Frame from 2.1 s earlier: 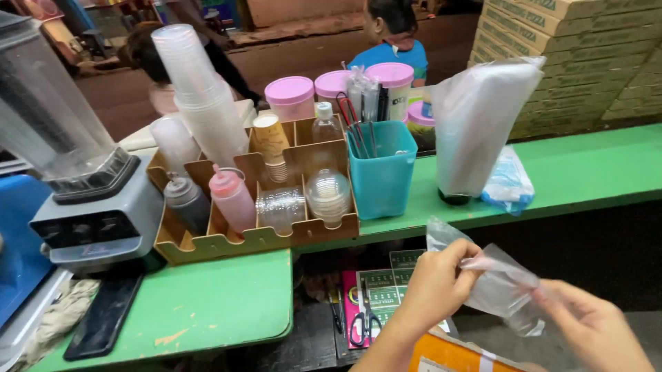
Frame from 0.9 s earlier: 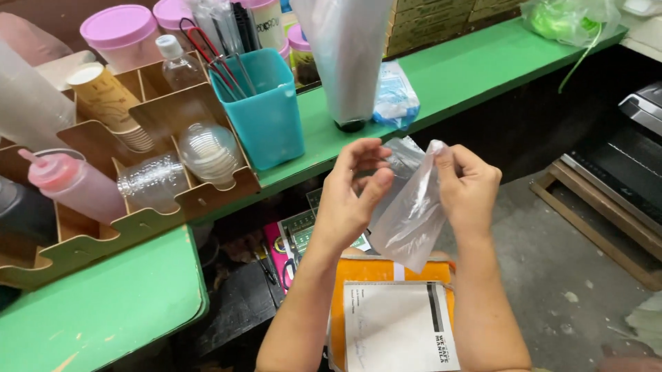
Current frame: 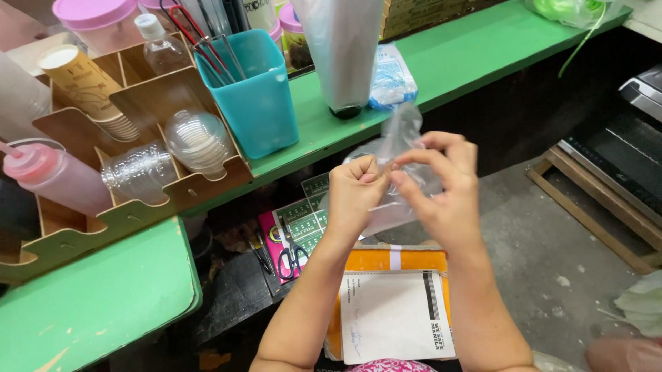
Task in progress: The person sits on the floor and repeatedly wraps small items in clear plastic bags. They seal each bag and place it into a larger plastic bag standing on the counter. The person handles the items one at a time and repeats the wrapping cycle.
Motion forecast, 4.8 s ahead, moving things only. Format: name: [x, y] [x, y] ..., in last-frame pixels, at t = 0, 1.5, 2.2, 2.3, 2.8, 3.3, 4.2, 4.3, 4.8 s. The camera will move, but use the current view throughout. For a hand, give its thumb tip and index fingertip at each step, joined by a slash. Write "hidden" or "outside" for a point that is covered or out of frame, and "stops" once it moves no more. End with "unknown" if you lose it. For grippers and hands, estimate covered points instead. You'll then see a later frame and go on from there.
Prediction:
clear plastic bag: [395, 170] [374, 205] [378, 203] [380, 203] [386, 201] [369, 205] [375, 216] [380, 223] [391, 232]
left hand: [398, 167]/[368, 190] [374, 180]/[377, 179] [369, 182]/[376, 181] [366, 182]/[374, 180] [361, 172]/[363, 180] [339, 170]/[342, 173] [358, 166]/[358, 198] [350, 162]/[349, 193] [337, 175]/[337, 214]
right hand: [392, 174]/[398, 166] [378, 173]/[379, 176] [381, 186]/[386, 183] [386, 187]/[389, 183] [428, 201]/[439, 198] [391, 229]/[397, 224] [399, 215]/[401, 229] [412, 215]/[412, 238] [452, 236]/[421, 224]

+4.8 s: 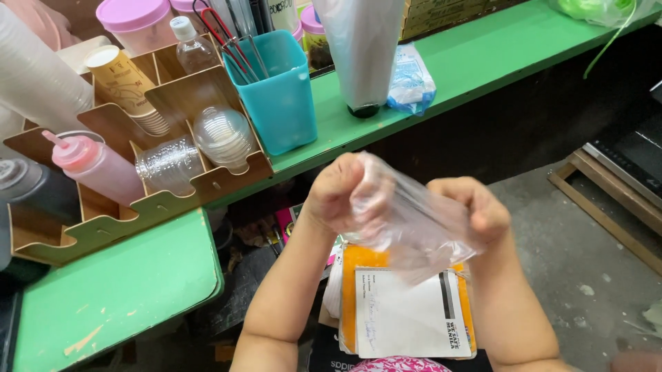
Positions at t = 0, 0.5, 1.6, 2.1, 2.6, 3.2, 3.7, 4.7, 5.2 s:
clear plastic bag: [412, 222] [406, 222] [438, 114] outside outside [367, 13] [364, 23] [359, 27] [360, 10]
left hand: [360, 165]/[359, 203] [384, 155]/[387, 175] [353, 112]/[367, 117] outside [324, 33]/[332, 29] [340, 59]/[334, 64] [336, 81]/[337, 86] [337, 91]/[331, 86] [388, 69]/[347, 31]
right hand: [474, 228]/[442, 217] [442, 257]/[451, 258] [490, 93]/[502, 126] outside [395, 20]/[403, 12] [390, 32]/[396, 32] [380, 71]/[378, 72] [395, 82]/[391, 71] [361, 39]/[366, 26]

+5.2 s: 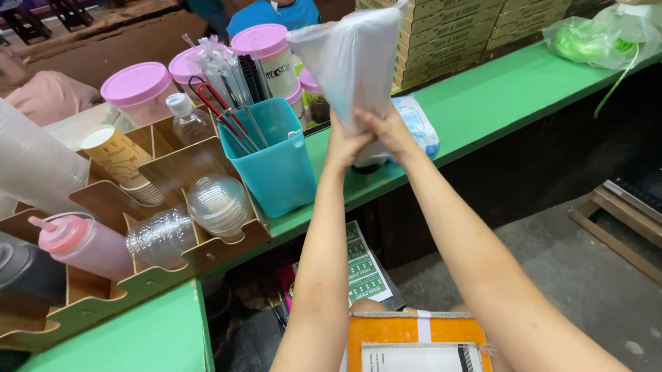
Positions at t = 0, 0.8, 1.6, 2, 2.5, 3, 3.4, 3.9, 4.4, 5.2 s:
clear plastic bag: [354, 77] [356, 94] stops
clear plastic bag: hidden hidden hidden [416, 137] [387, 133] [374, 199] [398, 228] [424, 273] [499, 266] [464, 276]
clear plastic bag: hidden hidden hidden hidden hidden [419, 189] [419, 189] [420, 195] [417, 198] [385, 210]
left hand: [386, 129]/[343, 93] [414, 159]/[415, 147] [413, 143]/[409, 144] [405, 124]/[405, 132] [329, 134]/[345, 135] [313, 232]/[330, 234] [442, 333]/[432, 325] [415, 207]/[389, 171] [428, 157]/[444, 161] [371, 263]/[367, 253]
right hand: [356, 105]/[362, 89] [427, 143]/[431, 131] [411, 155]/[410, 141] [409, 147]/[410, 143] [415, 146]/[411, 141] [450, 192]/[456, 154] [404, 271]/[398, 242] [422, 293]/[417, 284] [554, 256]/[528, 261] [557, 249]/[543, 246]

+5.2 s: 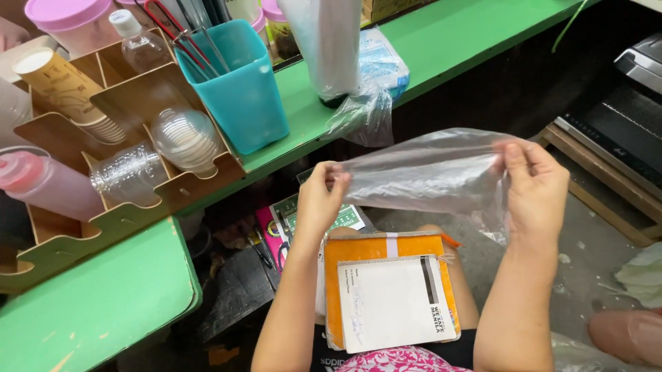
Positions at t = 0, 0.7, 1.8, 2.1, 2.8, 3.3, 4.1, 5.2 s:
clear plastic bag: [429, 178] [371, 163] [378, 194] [369, 194] [353, 183] [318, 210] [362, 212] [375, 191]
left hand: [347, 176]/[342, 170] [373, 153]/[375, 163] [391, 195]/[378, 203] [387, 193]/[358, 203] [378, 181]/[338, 205] [377, 200]/[344, 212] [361, 203]/[366, 202] [337, 187]/[342, 190]
right hand: [507, 144]/[496, 143] [436, 170]/[432, 172] [395, 138]/[391, 159] [386, 136]/[382, 157] [384, 179]/[395, 174] [367, 189]/[363, 194] [368, 188]/[365, 192] [365, 215]/[361, 206]

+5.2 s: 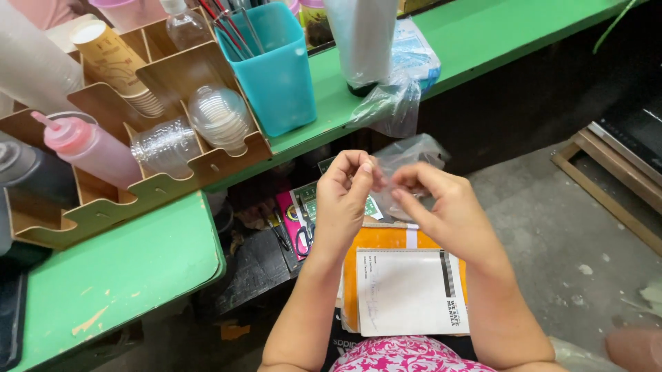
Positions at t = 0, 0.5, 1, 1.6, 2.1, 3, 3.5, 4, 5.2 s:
clear plastic bag: [405, 170] [420, 240] [442, 165] [456, 151] outside outside outside outside [375, 45]
clear plastic bag: [389, 106] [389, 106] [389, 106] [389, 106] [389, 106] [389, 106] [389, 106] [389, 106] [421, 131]
left hand: [368, 164]/[373, 168] [410, 200]/[404, 196] [396, 122]/[404, 138] [380, 114]/[402, 141] outside [335, 60]/[341, 65] [338, 60]/[346, 64] [324, 49]/[327, 52] [410, 169]/[407, 173]
right hand: [394, 194]/[390, 185] [451, 178]/[444, 186] [493, 154]/[482, 164] [563, 124]/[530, 173] outside [381, 43]/[390, 37] [394, 0]/[397, 4] [407, 33]/[407, 26] [432, 129]/[419, 132]

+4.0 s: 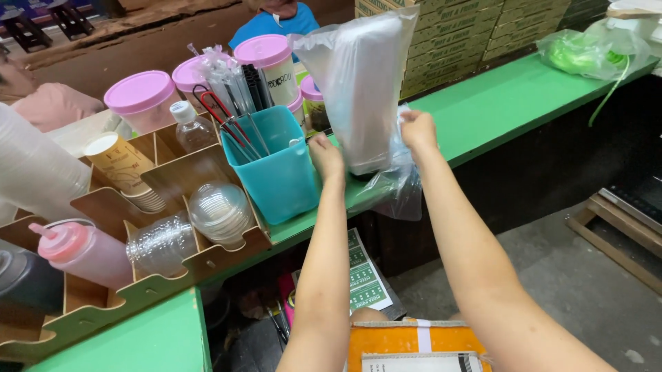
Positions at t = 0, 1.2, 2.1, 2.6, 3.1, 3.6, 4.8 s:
clear plastic bag: [360, 91] [355, 187] stops
clear plastic bag: [395, 193] [420, 222] [488, 290] [479, 298] [480, 305] [402, 323] [409, 334]
left hand: [322, 139]/[325, 140] [412, 258]/[410, 262] [365, 233]/[393, 229] [409, 290]/[395, 298] [406, 280]/[366, 302] [414, 297]/[383, 299] [413, 316]/[403, 304]
right hand: [400, 122]/[400, 117] [431, 217]/[418, 220] [579, 230]/[548, 235] [558, 227]/[538, 231] [497, 259]/[508, 247] [395, 283]/[394, 293] [408, 281]/[411, 284]

